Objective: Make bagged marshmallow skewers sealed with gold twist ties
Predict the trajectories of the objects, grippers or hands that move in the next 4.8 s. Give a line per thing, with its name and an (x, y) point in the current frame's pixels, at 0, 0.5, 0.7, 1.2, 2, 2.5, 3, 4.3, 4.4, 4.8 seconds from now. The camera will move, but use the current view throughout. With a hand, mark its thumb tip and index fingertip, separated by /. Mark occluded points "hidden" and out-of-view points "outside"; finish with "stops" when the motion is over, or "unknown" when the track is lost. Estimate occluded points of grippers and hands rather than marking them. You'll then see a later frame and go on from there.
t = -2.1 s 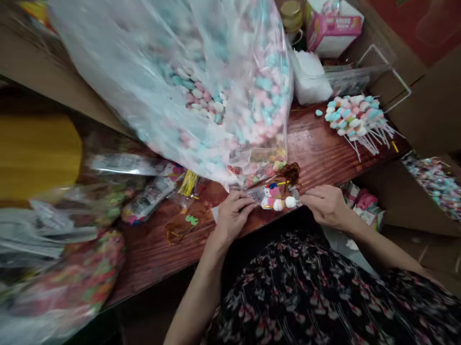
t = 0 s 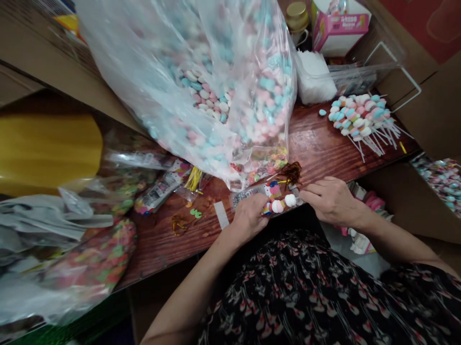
marshmallow skewer with white end: (278, 205) (273, 209) (276, 209) (273, 212) (265, 197) (266, 208) (256, 209) (257, 229) (257, 230) (255, 241)
clear printed candy bag: (262, 210) (262, 212) (264, 214) (266, 215) (257, 201) (264, 210) (254, 210) (257, 236) (257, 237) (251, 246)
left hand: (265, 211)/(270, 207) (268, 210)/(268, 206) (278, 217)/(272, 211) (283, 218)/(272, 213) (257, 208)/(258, 186) (271, 213)/(272, 209) (272, 212)/(273, 196) (262, 206)/(263, 212) (263, 205)/(262, 210) (272, 224)/(267, 233)
right hand: (309, 197)/(306, 200) (300, 209)/(301, 211) (305, 199)/(302, 202) (293, 210)/(296, 211) (289, 190)/(287, 193) (280, 207)/(279, 209) (285, 189)/(282, 191) (258, 197)/(258, 201) (263, 196)/(258, 195) (271, 214)/(268, 215)

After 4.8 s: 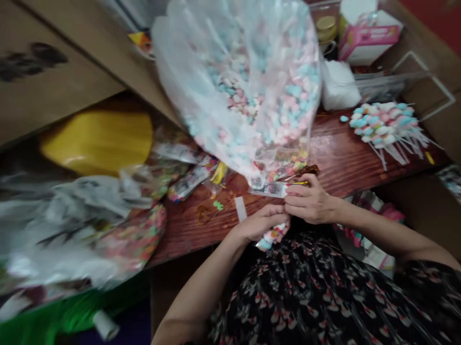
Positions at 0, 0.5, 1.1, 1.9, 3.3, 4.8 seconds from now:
marshmallow skewer with white end: (274, 235) (276, 224) (279, 212) (294, 210) (290, 216) hidden
clear printed candy bag: (269, 240) (273, 229) (276, 218) (291, 214) (288, 221) hidden
gold twist tie: hidden hidden (313, 198) (300, 204) (289, 205) hidden
left hand: (291, 219)/(285, 229) (283, 210)/(281, 221) (283, 205)/(282, 210) (295, 207)/(299, 212) (293, 212)/(295, 218) (291, 229)/(295, 222)
right hand: (289, 211)/(286, 211) (287, 211)/(281, 208) (315, 189)/(315, 191) (308, 204)/(305, 205) (300, 214)/(298, 210) (298, 202)/(298, 205)

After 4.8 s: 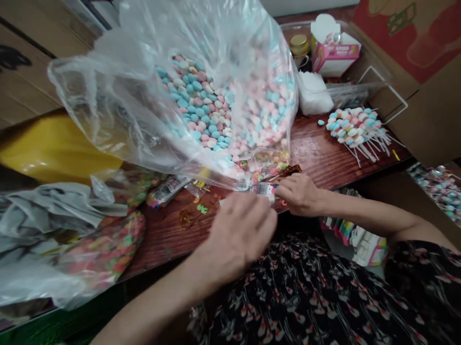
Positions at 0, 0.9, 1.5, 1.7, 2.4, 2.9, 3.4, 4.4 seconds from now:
marshmallow skewer with white end: hidden (236, 247) (181, 295) hidden hidden hidden hidden hidden
clear printed candy bag: hidden (237, 252) (179, 299) hidden hidden hidden hidden hidden
clear printed candy bag: (259, 191) (259, 191) (259, 191) (259, 191) (259, 191) (264, 188) (268, 185) (259, 190)
left hand: (272, 222)/(276, 216) (234, 230)/(236, 227) (175, 301)/(183, 298) (188, 292)/(187, 294) (237, 215)/(240, 215) (258, 194)/(264, 190) (261, 194)/(264, 191) (257, 194)/(256, 196)
right hand: (280, 198)/(280, 202) (229, 222)/(233, 222) (283, 204)/(285, 206) (277, 207)/(279, 209) (287, 182)/(280, 181) (327, 168)/(321, 167) (381, 126)/(383, 126) (318, 178)/(314, 180)

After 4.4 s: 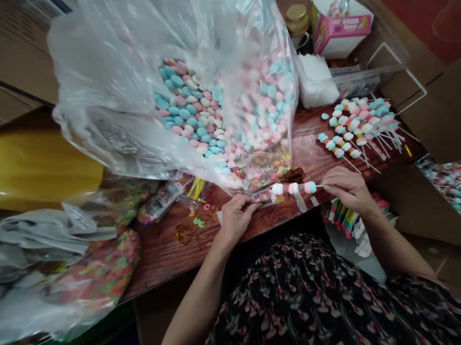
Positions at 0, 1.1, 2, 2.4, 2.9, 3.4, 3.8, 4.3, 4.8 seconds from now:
marshmallow skewer with blue end: (295, 189) (281, 201) (282, 213) (282, 217) (278, 223) (271, 220) (270, 222) (275, 229) (272, 220)
clear printed candy bag: (259, 198) (262, 205) (270, 223) (272, 224) (268, 224) (264, 223) (263, 221) (268, 229) (266, 224)
left hand: (257, 203)/(256, 205) (263, 211)/(263, 209) (285, 231)/(283, 208) (291, 236)/(285, 195) (294, 232)/(284, 187) (276, 227)/(273, 222) (267, 223)/(263, 225) (283, 234)/(272, 233) (274, 230)/(268, 229)
right hand: (325, 188)/(320, 190) (311, 197)/(303, 199) (305, 199)/(298, 201) (306, 207)/(299, 207) (287, 221)/(289, 220) (290, 212)/(288, 215) (298, 222)/(293, 223) (304, 222)/(297, 223) (293, 205)/(293, 209)

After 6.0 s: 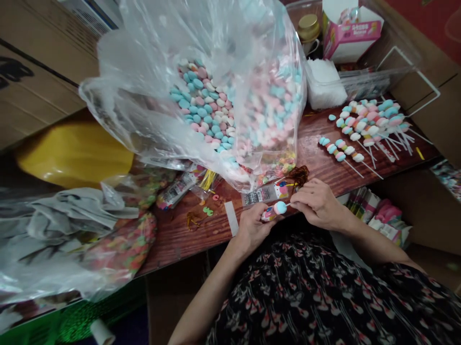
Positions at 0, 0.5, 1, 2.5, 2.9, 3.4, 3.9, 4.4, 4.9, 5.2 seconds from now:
marshmallow skewer with blue end: (272, 212) (274, 214) (274, 212) (272, 208) (265, 213) (264, 216) (262, 215) (261, 208) (268, 215) (267, 218)
clear printed candy bag: (267, 215) (271, 217) (268, 216) (266, 213) (261, 217) (262, 219) (258, 218) (256, 211) (262, 220) (261, 221)
left hand: (280, 217)/(269, 220) (288, 223)/(275, 221) (283, 221)/(272, 217) (283, 222)/(276, 214) (280, 233)/(270, 223) (282, 232)/(268, 224) (273, 225)/(266, 215) (266, 221)/(269, 204) (265, 217)/(272, 208) (262, 212)/(265, 213)
right hand: (294, 203)/(293, 206) (291, 207)/(292, 211) (293, 202)/(294, 207) (295, 197)/(292, 201) (286, 199)/(285, 203) (279, 206)/(283, 211) (284, 206)/(276, 214) (283, 203)/(278, 207) (292, 213)/(285, 213) (292, 218)/(287, 219)

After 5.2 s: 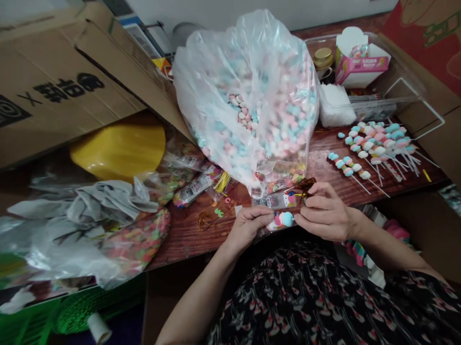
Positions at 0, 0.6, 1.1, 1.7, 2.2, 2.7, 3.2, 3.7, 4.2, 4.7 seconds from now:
marshmallow skewer with blue end: (279, 221) (270, 212) (274, 216) (271, 210) (271, 200) (277, 213) (270, 223) (283, 215) (293, 209) (283, 211)
clear printed candy bag: (272, 225) (265, 216) (272, 218) (271, 213) (273, 210) (282, 222) (265, 232) (280, 221) (291, 212) (281, 214)
left hand: (274, 217)/(275, 218) (280, 235)/(273, 200) (280, 223)/(275, 223) (275, 204)/(273, 207) (263, 196)/(264, 191) (272, 201)/(277, 203) (282, 212)/(280, 220) (293, 214)/(295, 215) (298, 212)/(301, 208) (287, 205)/(287, 210)
right hand: (303, 224)/(298, 225) (290, 214)/(286, 214) (287, 211)/(286, 215) (280, 200)/(275, 203) (271, 196)/(267, 197) (272, 193)/(270, 197) (287, 213)/(273, 209) (296, 209)/(299, 212) (296, 202)/(302, 207) (311, 173)/(312, 177)

